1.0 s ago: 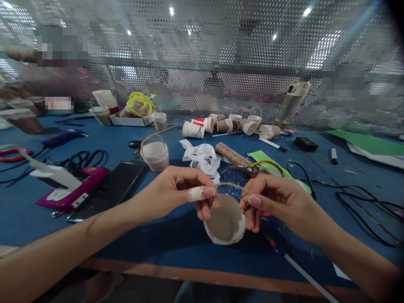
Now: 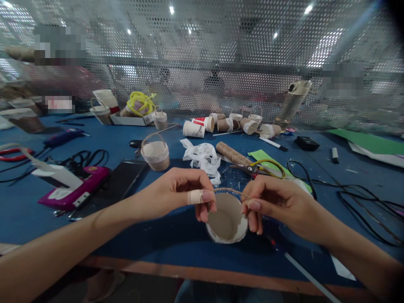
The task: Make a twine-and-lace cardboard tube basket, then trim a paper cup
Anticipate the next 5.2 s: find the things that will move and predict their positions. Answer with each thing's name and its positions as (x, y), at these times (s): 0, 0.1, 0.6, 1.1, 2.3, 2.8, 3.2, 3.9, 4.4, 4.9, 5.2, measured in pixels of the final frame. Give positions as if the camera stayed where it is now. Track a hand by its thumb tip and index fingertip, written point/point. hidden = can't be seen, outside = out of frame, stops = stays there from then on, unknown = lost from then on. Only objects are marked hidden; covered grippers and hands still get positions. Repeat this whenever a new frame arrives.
twine-wrapped cup with white lace trim: (226, 219) (226, 219) (226, 219) (226, 219) (226, 219) (226, 219) (224, 214) (219, 210) (220, 212) stops
short twine handle: (230, 190) (230, 190) (229, 192) (228, 195) (226, 207) (225, 207) (226, 205) (231, 196) (231, 200) (232, 203) (231, 204)
left hand: (215, 195)/(213, 204) (215, 195)/(212, 204) (215, 199)/(213, 207) (211, 203)/(212, 208) (209, 213)/(213, 215) (214, 252)/(229, 196) (216, 244)/(226, 190) (211, 238)/(226, 181) (212, 240)/(227, 186) (214, 247)/(229, 190) (213, 247)/(229, 188)
right hand: (250, 204)/(252, 210) (250, 205)/(251, 211) (248, 207)/(249, 213) (248, 210)/(248, 216) (246, 224)/(243, 222) (246, 224)/(245, 221) (248, 224)/(243, 218) (250, 225)/(247, 222) (250, 223)/(246, 225) (250, 222)/(252, 232) (252, 222)/(251, 232)

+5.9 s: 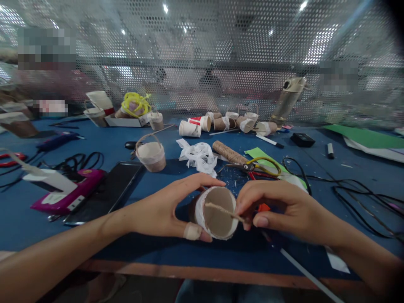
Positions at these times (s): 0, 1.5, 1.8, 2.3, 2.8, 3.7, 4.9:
twine-wrapped cup with white lace trim: (215, 212) (220, 220) (220, 220) (220, 220) (220, 220) (220, 220) (220, 214)
short twine handle: (227, 212) (224, 203) (224, 204) (223, 209) (224, 212) (227, 212) (228, 203)
left hand: (206, 243)/(223, 185) (208, 211)/(210, 214) (204, 211)/(209, 215) (202, 217)/(204, 218) (204, 217)/(205, 220) (204, 215)/(208, 219) (215, 246)/(210, 212)
right hand: (252, 227)/(241, 218) (245, 222)/(241, 222) (244, 230)/(239, 225) (244, 222)/(239, 227) (246, 221)/(239, 225) (245, 231)/(237, 225) (243, 227)/(238, 219)

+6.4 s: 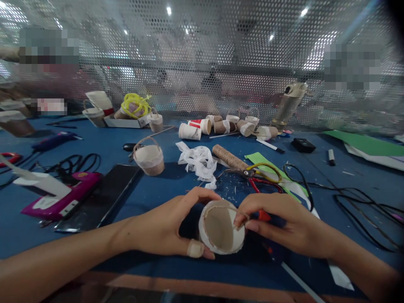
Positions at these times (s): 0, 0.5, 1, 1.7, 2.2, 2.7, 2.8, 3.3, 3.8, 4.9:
twine-wrapped cup with white lace trim: (221, 227) (213, 225) (203, 205) (201, 199) (201, 201) (204, 200) (204, 201) (205, 200) (201, 191) (201, 187)
short twine handle: (230, 208) (231, 213) (241, 219) (235, 221) (241, 215) (245, 214) (246, 213) (248, 215) (244, 188) (241, 179)
blue hot glue gun: (271, 248) (271, 248) (271, 248) (298, 217) (269, 203) (276, 208) (277, 210) (281, 214) (287, 200) (260, 220)
left hand: (210, 261)/(220, 202) (204, 256)/(224, 199) (199, 230)/(211, 183) (199, 217)/(209, 181) (199, 213)/(208, 183) (200, 212)/(210, 179) (199, 214)/(211, 180) (197, 216)/(209, 179) (194, 197)/(203, 172) (187, 194)/(197, 169)
right hand: (247, 227)/(239, 226) (246, 230)/(240, 226) (289, 228)/(254, 212) (290, 226)/(280, 213) (259, 219)/(267, 214) (261, 218)/(270, 214) (261, 220)/(272, 215) (260, 221)/(274, 216) (266, 208)/(277, 209) (258, 217)/(246, 205)

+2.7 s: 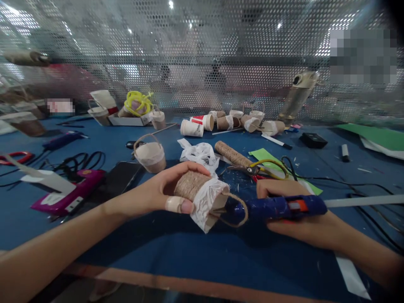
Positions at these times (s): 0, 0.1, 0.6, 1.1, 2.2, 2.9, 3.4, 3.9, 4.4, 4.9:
twine-wrapped cup with white lace trim: (202, 199) (202, 200) (203, 199) (199, 189) (199, 185) (225, 223) (208, 219) stops
short twine handle: (246, 214) (247, 213) (249, 216) (245, 186) (242, 177) (239, 207) (228, 204) (220, 185) (220, 185) (221, 195)
blue hot glue gun: (281, 208) (282, 210) (287, 214) (293, 199) (264, 219) (253, 232) stops
left hand: (197, 211)/(210, 176) (196, 214)/(210, 177) (194, 216)/(208, 176) (191, 196)/(202, 169) (183, 193)/(195, 166) (214, 259)/(230, 200) (200, 216)/(217, 211) (200, 199)/(205, 206) (204, 199)/(210, 199) (199, 196)/(199, 206)
right hand: (264, 218)/(274, 214) (264, 220)/(276, 215) (263, 220)/(279, 216) (270, 207)/(282, 209) (262, 216)/(249, 203) (255, 220)/(246, 223) (244, 213)/(232, 216) (239, 189)/(234, 208) (243, 192)/(237, 210) (241, 204)/(238, 214)

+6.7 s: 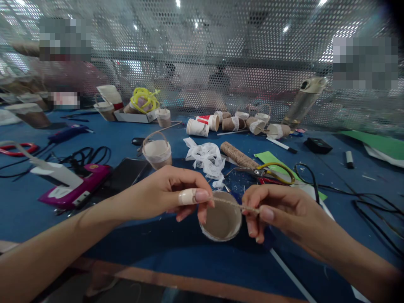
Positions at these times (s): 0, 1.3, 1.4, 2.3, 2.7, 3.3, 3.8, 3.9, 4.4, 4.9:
short twine handle: (232, 205) (229, 189) (229, 188) (227, 198) (226, 202) (229, 198) (233, 197) (233, 196) (234, 196) (229, 194)
left hand: (212, 197)/(208, 210) (204, 194)/(210, 197) (204, 193)/(210, 196) (202, 204)/(207, 208) (201, 213)/(211, 216) (203, 209)/(210, 216) (207, 212)/(214, 216) (208, 216)/(215, 221) (208, 216)/(214, 222) (206, 212)/(211, 212)
right hand: (256, 211)/(251, 217) (253, 208)/(239, 208) (253, 208)/(243, 205) (244, 215)/(239, 215) (244, 215)/(239, 217) (252, 216)/(244, 216) (253, 214)/(251, 216) (253, 213)/(253, 213) (254, 212)/(251, 213) (249, 212)/(246, 216)

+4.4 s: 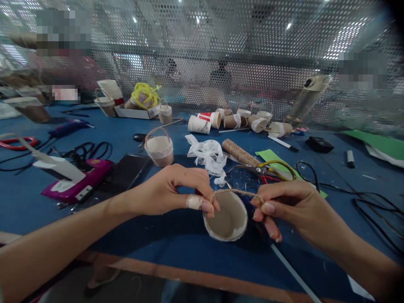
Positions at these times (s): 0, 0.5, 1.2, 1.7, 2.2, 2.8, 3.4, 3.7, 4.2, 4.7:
short twine handle: (237, 191) (233, 189) (231, 194) (231, 196) (231, 198) (230, 198) (231, 203) (232, 202) (238, 201) (241, 197)
left hand: (212, 211)/(217, 216) (210, 207)/(214, 207) (208, 212)/(214, 213) (208, 213)/(216, 212) (210, 211)/(217, 210) (212, 211)/(213, 211) (208, 242)/(232, 194) (212, 243)/(233, 197) (212, 241)/(228, 206) (215, 243)/(229, 191)
right hand: (258, 207)/(255, 208) (252, 207)/(250, 211) (251, 209)/(249, 211) (253, 212)/(249, 212) (253, 214)/(248, 217) (250, 214)/(246, 218) (252, 217)/(246, 217) (251, 216)/(247, 218) (254, 214)/(248, 210) (266, 207)/(252, 196)

